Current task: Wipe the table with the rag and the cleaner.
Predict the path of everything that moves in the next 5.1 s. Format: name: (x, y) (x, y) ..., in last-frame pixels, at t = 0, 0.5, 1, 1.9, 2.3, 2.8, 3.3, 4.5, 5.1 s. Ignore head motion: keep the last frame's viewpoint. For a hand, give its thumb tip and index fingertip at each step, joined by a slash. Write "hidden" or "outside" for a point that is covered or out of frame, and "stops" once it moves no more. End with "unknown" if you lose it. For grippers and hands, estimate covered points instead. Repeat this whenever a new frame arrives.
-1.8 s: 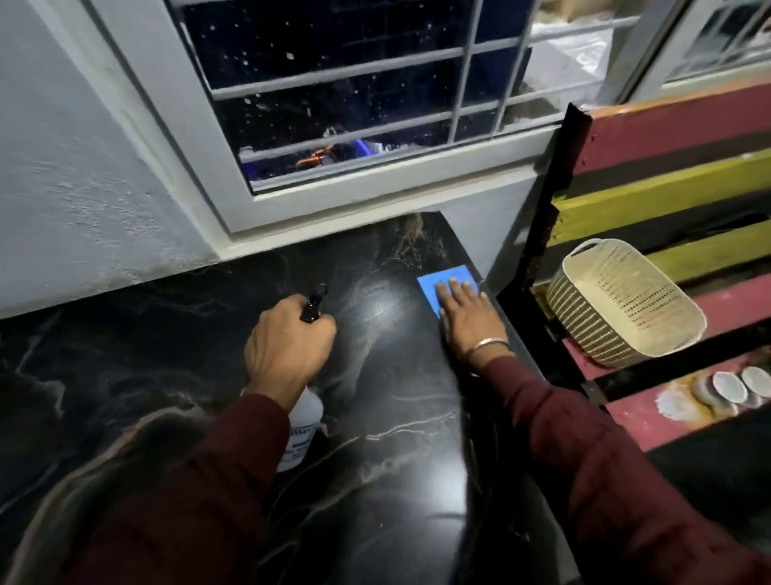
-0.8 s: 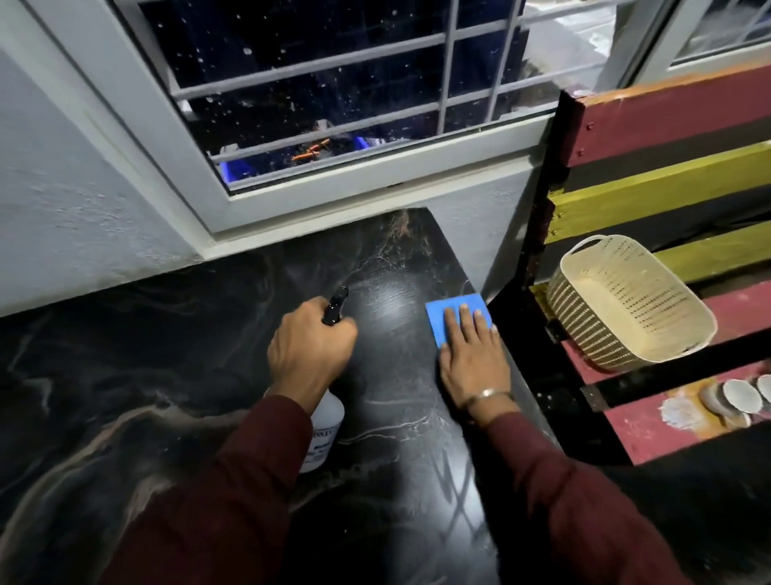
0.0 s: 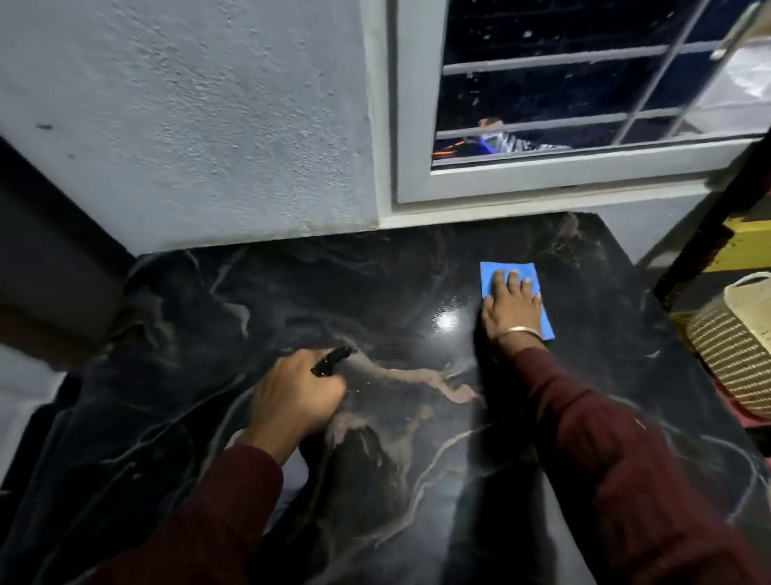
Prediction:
white spray bottle with black nozzle: (293, 468) (208, 442) (224, 429) (2, 506) outside outside (13, 534) (25, 522) outside
blue rag: (514, 293) (404, 344) (324, 374) (208, 381) (82, 476) (91, 519) (118, 480) (137, 428) (216, 347)
left hand: (329, 376)/(330, 386) (226, 343)/(226, 355) (238, 336)/(237, 347) (9, 396)/(11, 407) outside outside (22, 416)/(24, 430) (37, 412)/(42, 416) (9, 418)/(10, 427)
right hand: (488, 298)/(502, 276) (401, 373)/(398, 339) (318, 410)/(314, 380) (198, 413)/(201, 382) (63, 533)/(59, 502) (83, 568)/(62, 530) (88, 540)/(100, 500) (132, 469)/(129, 435) (200, 372)/(212, 340)

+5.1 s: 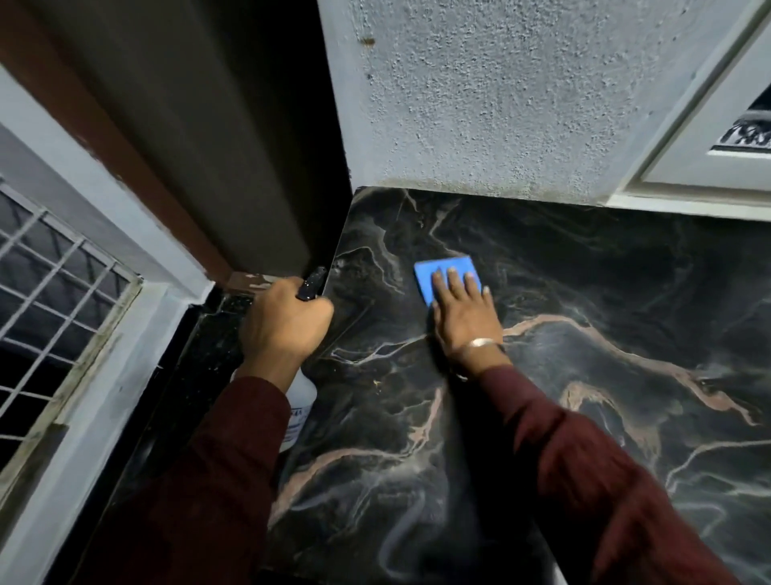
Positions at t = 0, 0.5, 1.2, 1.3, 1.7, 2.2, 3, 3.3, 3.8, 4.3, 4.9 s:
white spray bottle with black nozzle: (301, 391) (318, 388) (412, 384) (430, 388) (479, 379) (589, 392) (625, 394) (652, 395) (703, 408) outside outside
blue rag: (448, 286) (445, 309) (487, 342) (610, 329) (537, 346) outside (636, 321) outside (694, 406) outside outside
left hand: (316, 301)/(312, 309) (336, 298)/(331, 306) (442, 293)/(438, 299) (461, 300)/(455, 305) (516, 287)/(508, 297) (635, 312)/(623, 315) (665, 310)/(657, 316) (690, 310)/(680, 319) (751, 325)/(737, 332) outside outside
right hand: (434, 306)/(439, 279) (439, 337)/(437, 311) (489, 387)/(480, 356) (600, 353)/(600, 327) (519, 371)/(522, 340) outside (604, 345)/(599, 311) outside (700, 446)/(668, 407) outside outside

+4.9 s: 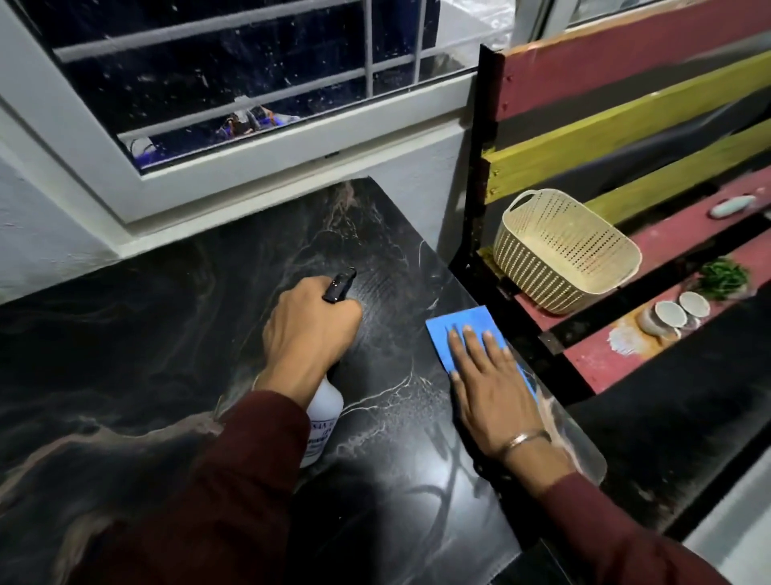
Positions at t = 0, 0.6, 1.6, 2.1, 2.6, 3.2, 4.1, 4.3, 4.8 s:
white spray bottle with black nozzle: (324, 402) (329, 409) outside outside outside outside outside outside outside
blue rag: (472, 346) (433, 326) (148, 456) (251, 374) (128, 410) outside outside outside outside
left hand: (344, 303)/(337, 312) (353, 308)/(346, 316) (10, 464)/(14, 474) outside outside outside outside outside unknown
right hand: (458, 374)/(458, 337) (426, 352)/(419, 318) (106, 519)/(118, 457) (229, 404)/(250, 360) (92, 444)/(120, 390) outside outside outside outside

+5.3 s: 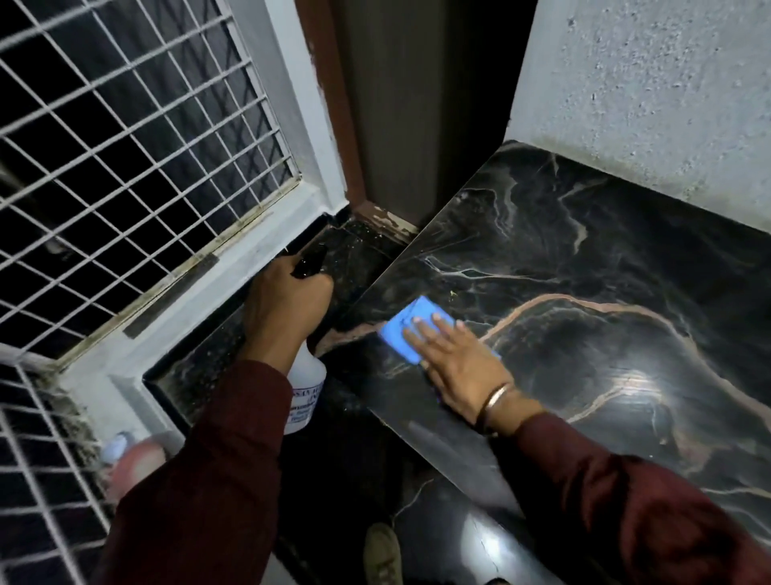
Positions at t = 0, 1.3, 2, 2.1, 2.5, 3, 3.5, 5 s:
white spray bottle with black nozzle: (306, 370) (429, 377) (499, 388) (498, 391) (452, 355) (496, 369) (483, 378) (490, 464)
blue rag: (423, 330) (558, 321) (587, 337) (691, 318) (749, 317) (537, 342) (565, 307) (606, 429)
left hand: (318, 281)/(318, 292) (454, 285)/(450, 295) (561, 311)/(548, 319) (570, 331)/(555, 334) (563, 344)/(553, 346) (540, 293)/(534, 299) (524, 298)/(517, 308) (531, 341)/(522, 366)
right hand: (428, 369)/(414, 339) (544, 346)/(545, 314) (594, 377)/(576, 340) (680, 345)/(677, 318) (728, 337)/(728, 313) (530, 382)/(516, 344) (548, 337)/(543, 301) (632, 481)/(596, 431)

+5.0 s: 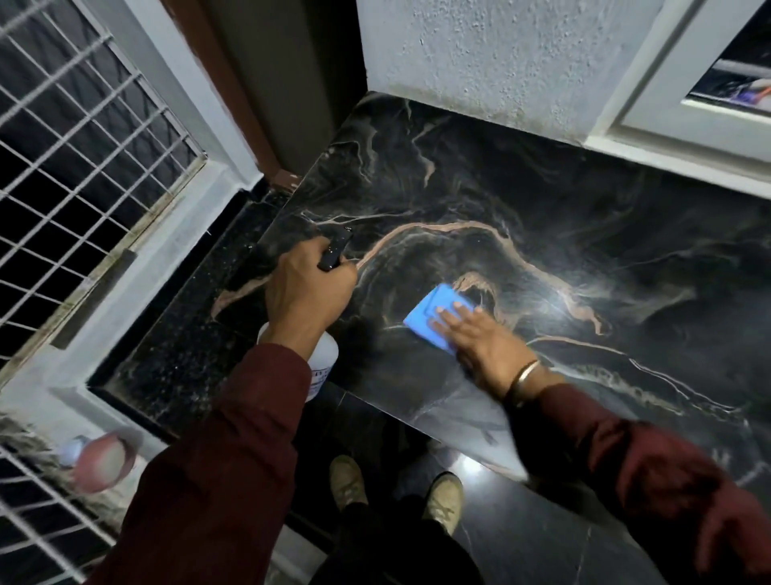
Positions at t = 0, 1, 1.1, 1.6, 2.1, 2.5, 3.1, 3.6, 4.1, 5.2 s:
white spray bottle with black nozzle: (322, 350) (424, 318) (427, 317) (407, 275) (410, 246) (455, 302) (496, 298) (486, 306) (472, 319) (493, 338)
blue rag: (443, 318) (445, 305) (520, 271) (565, 318) (617, 373) (657, 354) (638, 330) (692, 417) (585, 422) (459, 365)
left hand: (342, 256)/(335, 275) (466, 233)/(451, 240) (473, 237)/(459, 247) (474, 227)/(466, 229) (498, 285)/(491, 285) (534, 279)/(534, 278) (573, 261)/(565, 259) (575, 275)/(566, 276) (568, 297)/(555, 297) (609, 324)/(586, 320)
right hand: (461, 350)/(439, 322) (457, 344)/(440, 315) (520, 303)/(515, 269) (419, 305)/(419, 283) (589, 392)/(621, 368) (618, 356)/(659, 341) (602, 336)/(637, 309) (660, 434)/(684, 414) (561, 452)/(577, 420) (439, 383)/(454, 353)

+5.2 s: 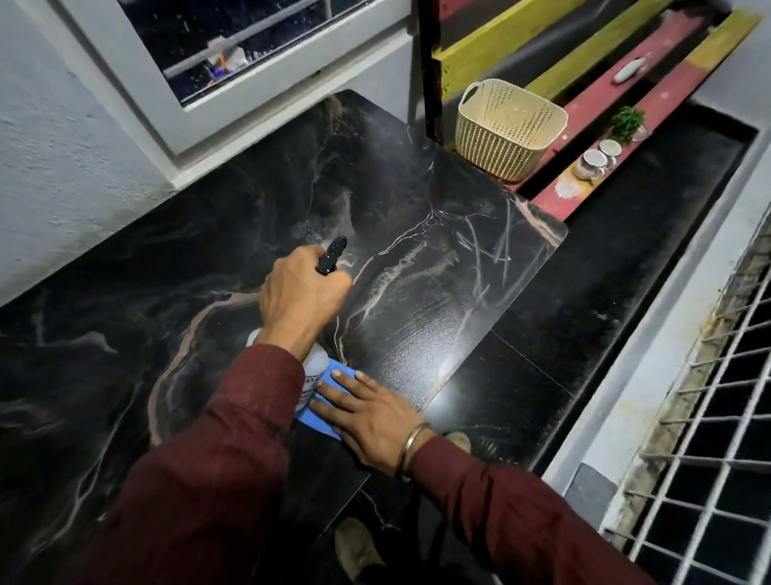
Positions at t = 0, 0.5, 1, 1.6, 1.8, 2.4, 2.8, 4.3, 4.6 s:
white spray bottle with black nozzle: (313, 361) (382, 291) (451, 240) (414, 216) (385, 209) (384, 187) (379, 181) (295, 262) (285, 261)
blue rag: (330, 397) (508, 228) (514, 209) (475, 194) (398, 254) (394, 180) (415, 144) (370, 226) (308, 304)
left hand: (339, 264)/(329, 278) (399, 216)/(395, 223) (470, 172)/(464, 176) (430, 150)/(425, 156) (400, 140)/(394, 147) (392, 124)/(388, 128) (382, 117)/(375, 127) (294, 180)/(289, 192) (273, 175)/(269, 187)
right hand: (339, 425)/(317, 397) (502, 249)/(503, 226) (510, 235)/(508, 212) (456, 208)/(461, 184) (384, 290)/(372, 269) (384, 214)/(373, 203) (414, 165)/(408, 143) (361, 256)/(358, 238) (329, 331)/(310, 319)

